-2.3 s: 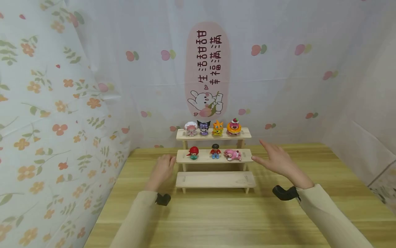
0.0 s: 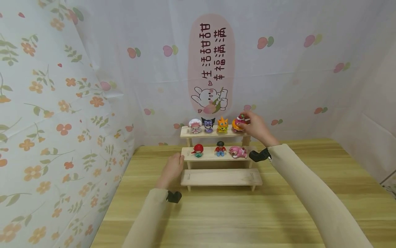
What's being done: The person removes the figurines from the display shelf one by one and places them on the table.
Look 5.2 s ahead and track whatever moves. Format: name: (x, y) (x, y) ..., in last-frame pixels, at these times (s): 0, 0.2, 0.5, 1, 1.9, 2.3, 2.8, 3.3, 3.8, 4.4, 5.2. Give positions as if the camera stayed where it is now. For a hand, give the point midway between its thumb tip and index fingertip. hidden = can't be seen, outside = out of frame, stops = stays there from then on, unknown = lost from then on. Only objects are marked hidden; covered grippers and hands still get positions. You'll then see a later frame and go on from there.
pink bear figurine in orange tart: (239, 124) (239, 124) (243, 124) (257, 127) (273, 163) (272, 176) (271, 178) stops
right hand: (242, 120) (242, 120) (246, 121) (260, 124) (277, 161) (275, 174) (274, 177) (273, 175) stops

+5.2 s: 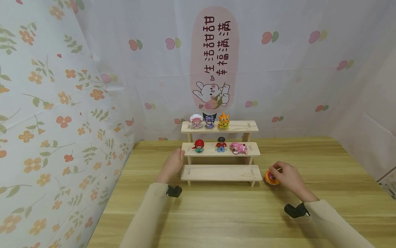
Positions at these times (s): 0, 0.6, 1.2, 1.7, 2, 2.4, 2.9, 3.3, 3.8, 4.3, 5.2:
yellow and orange spiky figurine: (224, 121) (224, 121) (224, 121) (224, 121) (224, 121) (224, 121) (224, 122) (224, 122) (228, 122) (248, 123) (285, 151)
right hand: (273, 169) (272, 160) (261, 142) (248, 129) (241, 125) (234, 120) (227, 119) (226, 120) (232, 121) (252, 123) (287, 152)

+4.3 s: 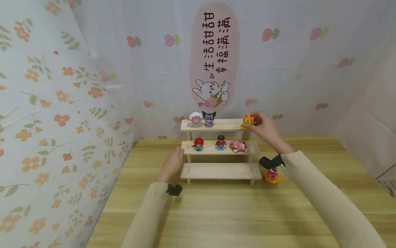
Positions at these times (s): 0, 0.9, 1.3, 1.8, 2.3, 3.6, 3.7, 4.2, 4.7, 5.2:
yellow and orange spiky figurine: (248, 121) (284, 149) (288, 165) (288, 174) stops
right hand: (252, 121) (287, 150) (291, 166) (292, 176) (291, 178) (264, 142) (260, 139) (241, 126) (225, 117) (215, 113)

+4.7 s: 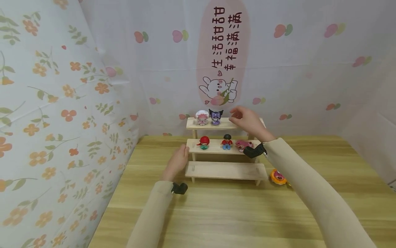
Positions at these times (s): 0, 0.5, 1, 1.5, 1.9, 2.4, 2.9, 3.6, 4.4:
black and purple Kuromi figurine: (216, 117) (215, 117) (215, 117) (219, 117) (236, 118) (261, 126) (287, 141) (314, 167) (313, 181)
right hand: (232, 116) (223, 112) (222, 112) (228, 112) (245, 113) (271, 120) (298, 136) (323, 163) (321, 179)

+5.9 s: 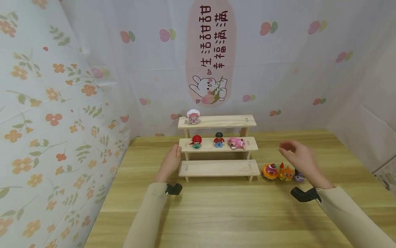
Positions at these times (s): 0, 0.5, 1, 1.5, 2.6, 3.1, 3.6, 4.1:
pink figurine with white bonnet: (193, 116) (193, 116) (193, 116) (193, 116) (193, 118) (200, 119) (216, 125) (239, 140)
right hand: (283, 147) (254, 133) (224, 120) (205, 115) (195, 113) (202, 115) (219, 121) (243, 136)

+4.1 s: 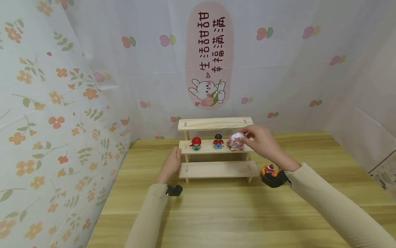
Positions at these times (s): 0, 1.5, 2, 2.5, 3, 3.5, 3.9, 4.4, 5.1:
pink figurine with white bonnet: (238, 141) (264, 184) stops
right hand: (241, 137) (268, 181) (267, 182) (263, 176) (255, 160) (248, 143) (241, 138) (241, 141) (244, 144)

